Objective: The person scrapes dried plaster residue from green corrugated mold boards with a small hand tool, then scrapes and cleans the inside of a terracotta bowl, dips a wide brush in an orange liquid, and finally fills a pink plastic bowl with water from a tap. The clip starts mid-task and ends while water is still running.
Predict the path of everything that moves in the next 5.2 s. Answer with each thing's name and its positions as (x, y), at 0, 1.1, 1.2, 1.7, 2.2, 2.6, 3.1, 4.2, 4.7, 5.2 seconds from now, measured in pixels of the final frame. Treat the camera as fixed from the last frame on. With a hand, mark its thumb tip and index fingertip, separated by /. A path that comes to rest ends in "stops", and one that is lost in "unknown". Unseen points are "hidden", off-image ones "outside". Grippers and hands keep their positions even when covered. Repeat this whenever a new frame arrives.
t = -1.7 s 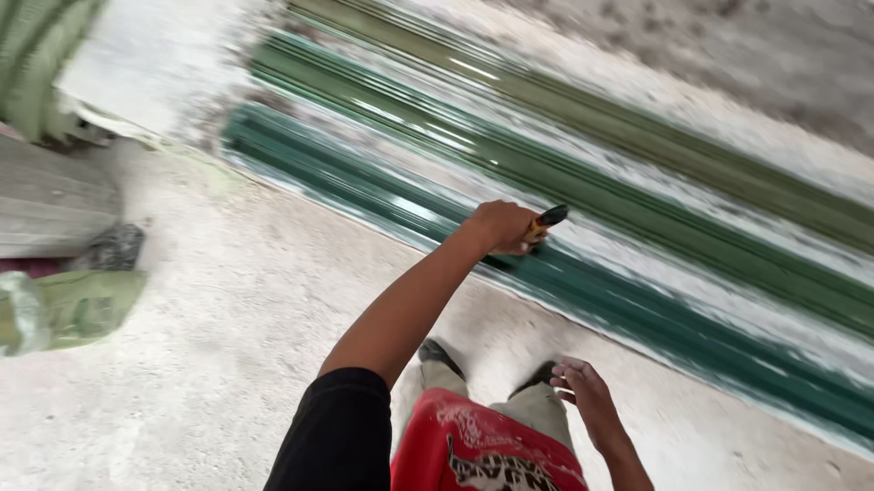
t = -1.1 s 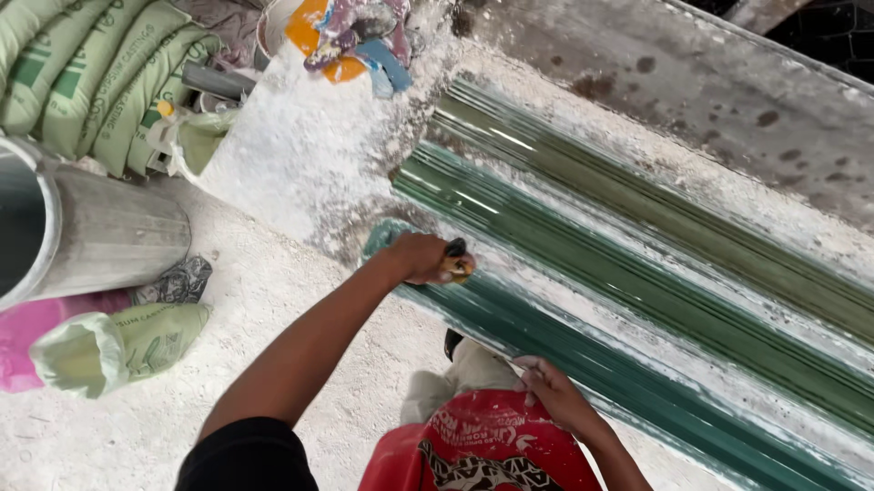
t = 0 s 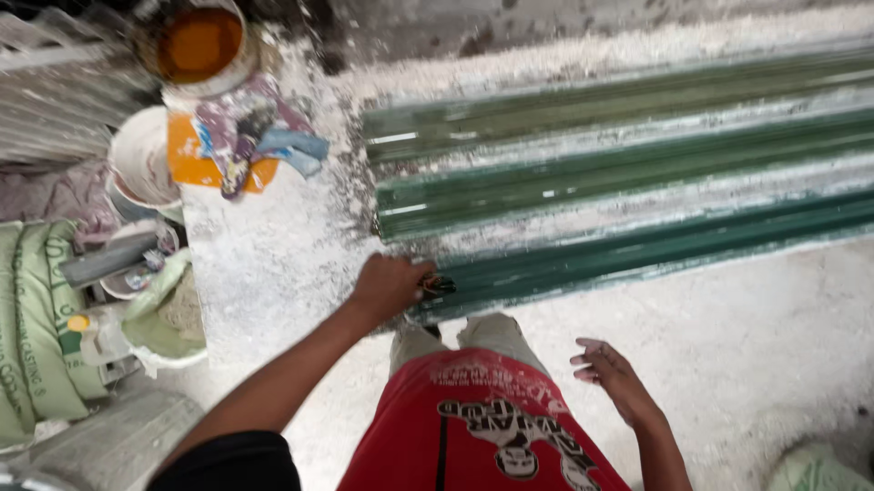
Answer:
wide wooden-handled paintbrush: (433, 285) (735, 235) (761, 225) outside outside outside outside outside outside outside
left hand: (422, 299)/(432, 274) (720, 237)/(752, 216) (748, 231)/(779, 206) outside outside outside outside outside outside outside
right hand: (591, 350)/(578, 347) (741, 356)/(725, 346) (777, 351)/(760, 339) outside/(862, 314) outside outside outside outside outside outside

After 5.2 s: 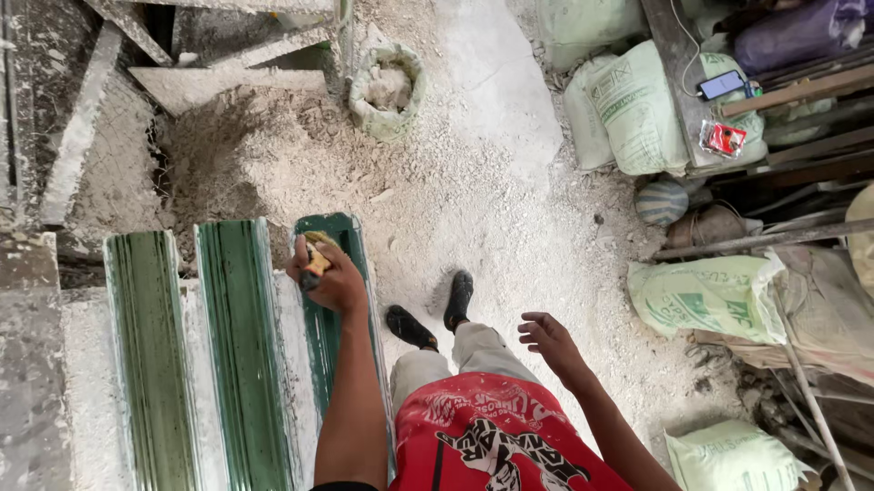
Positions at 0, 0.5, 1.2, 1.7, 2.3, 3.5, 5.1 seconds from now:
wide wooden-handled paintbrush: (315, 261) (322, 334) outside outside outside outside outside
left hand: (318, 244)/(302, 236) (326, 318)/(307, 316) outside outside outside outside outside
right hand: (531, 326)/(523, 319) (537, 343)/(527, 333) (542, 466)/(528, 453) outside outside outside unknown

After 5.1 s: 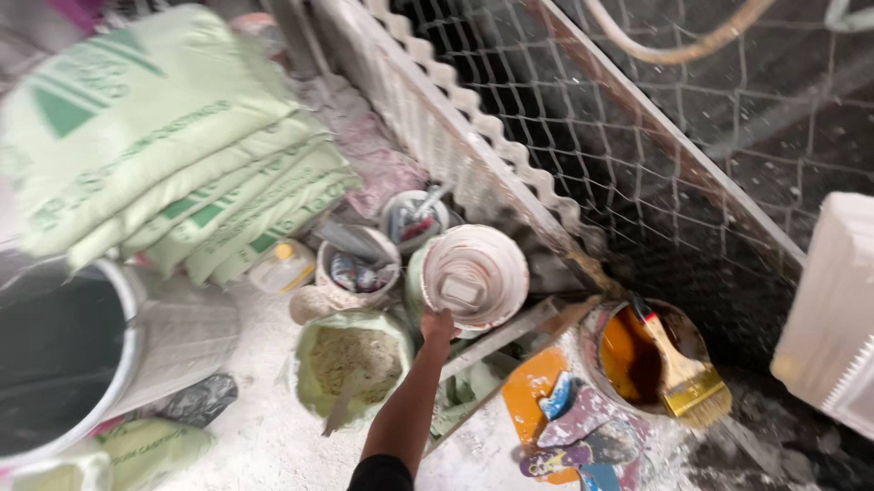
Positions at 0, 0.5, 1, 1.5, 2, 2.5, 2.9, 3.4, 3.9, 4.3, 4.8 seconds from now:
plaster-coated terracotta-colored bowl: (474, 277) (394, 400) outside outside outside outside stops
black rectangular plastic scoop: (462, 291) (364, 411) outside outside outside outside outside outside outside outside outside
left hand: (449, 302)/(436, 291) (334, 435)/(329, 399) outside outside outside outside outside outside outside outside outside

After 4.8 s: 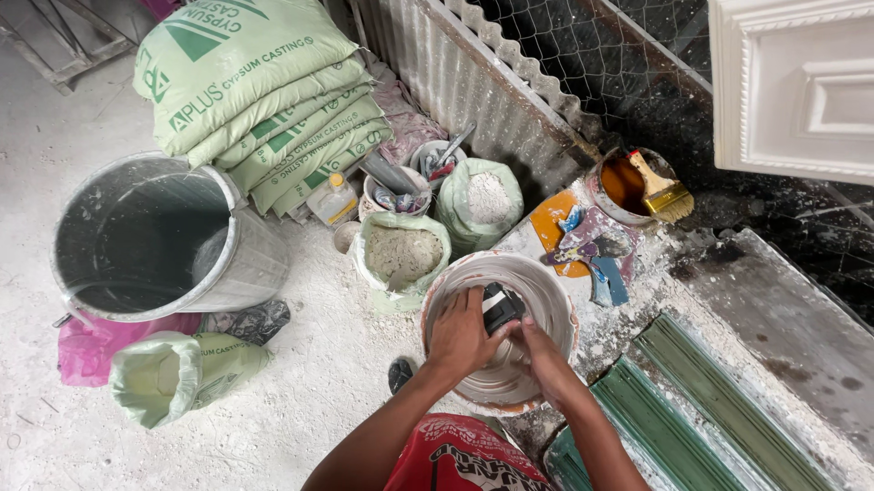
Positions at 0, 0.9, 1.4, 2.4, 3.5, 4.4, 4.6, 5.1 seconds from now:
plaster-coated terracotta-colored bowl: (498, 331) (498, 331) (498, 331) (498, 331) (495, 334) (569, 339) (670, 337) (698, 411)
black rectangular plastic scoop: (500, 310) (500, 331) (518, 321) (511, 319) (424, 221) (445, 239) (521, 238) (625, 243)
left hand: (516, 328)/(480, 285) (471, 282)/(482, 285) (513, 328)/(507, 298) (476, 291)/(479, 270) (429, 235)/(397, 218) (441, 232)/(428, 234) (502, 216)/(505, 223) (617, 207)/(616, 225)
right hand: (530, 317)/(508, 322) (541, 313)/(502, 322) (529, 342)/(529, 294) (516, 357)/(529, 302) (541, 303)/(551, 265) (619, 396)/(608, 384) (700, 418)/(691, 398) outside/(712, 469)

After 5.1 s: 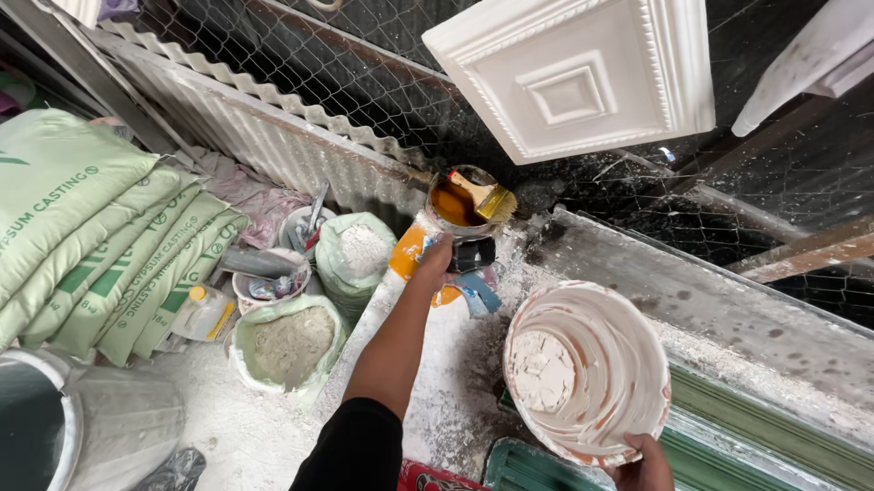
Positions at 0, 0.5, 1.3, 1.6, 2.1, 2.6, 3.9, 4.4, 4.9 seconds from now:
plaster-coated terracotta-colored bowl: (587, 372) (483, 358) (363, 362) (382, 361) (387, 327) (381, 368) stops
black rectangular plastic scoop: (471, 254) (447, 254) stops
left hand: (452, 225)/(462, 238) (394, 294)/(395, 287) (290, 383)/(314, 358) (320, 385)/(351, 360) (284, 357)/(305, 332) (313, 353)/(306, 337) (358, 337)/(335, 305) (326, 338)/(313, 312) (318, 323)/(309, 328)
right hand: (631, 435)/(623, 414) (549, 389)/(538, 364) (412, 343)/(395, 332) (428, 337)/(406, 332) (417, 308)/(395, 306) (418, 332)/(420, 310) (401, 303)/(407, 288) (412, 303)/(414, 289) (433, 325)/(447, 293)

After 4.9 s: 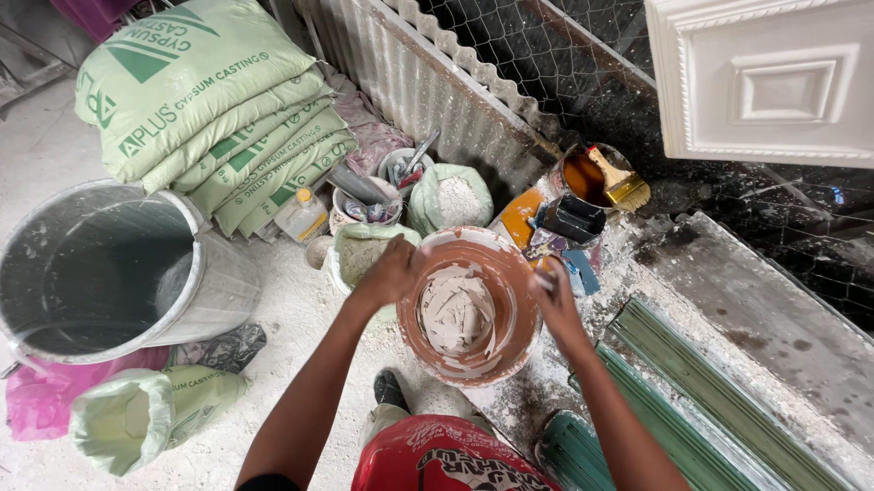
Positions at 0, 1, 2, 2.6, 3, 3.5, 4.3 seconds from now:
purple-handled putty knife: (553, 244) (553, 244) (553, 244) (553, 244) (553, 244) (547, 260) (619, 299)
left hand: (429, 246)/(413, 249) (415, 279)/(412, 257) (415, 265)/(409, 251) (416, 281)/(405, 266) (412, 292)/(399, 270) (414, 292)/(398, 271) (441, 292)/(415, 263)
right hand: (531, 283)/(547, 260) (523, 280)/(528, 264) (515, 287)/(508, 279) (525, 304)/(527, 289) (564, 260)/(556, 251) (529, 265)/(534, 245) (606, 332)/(618, 313)

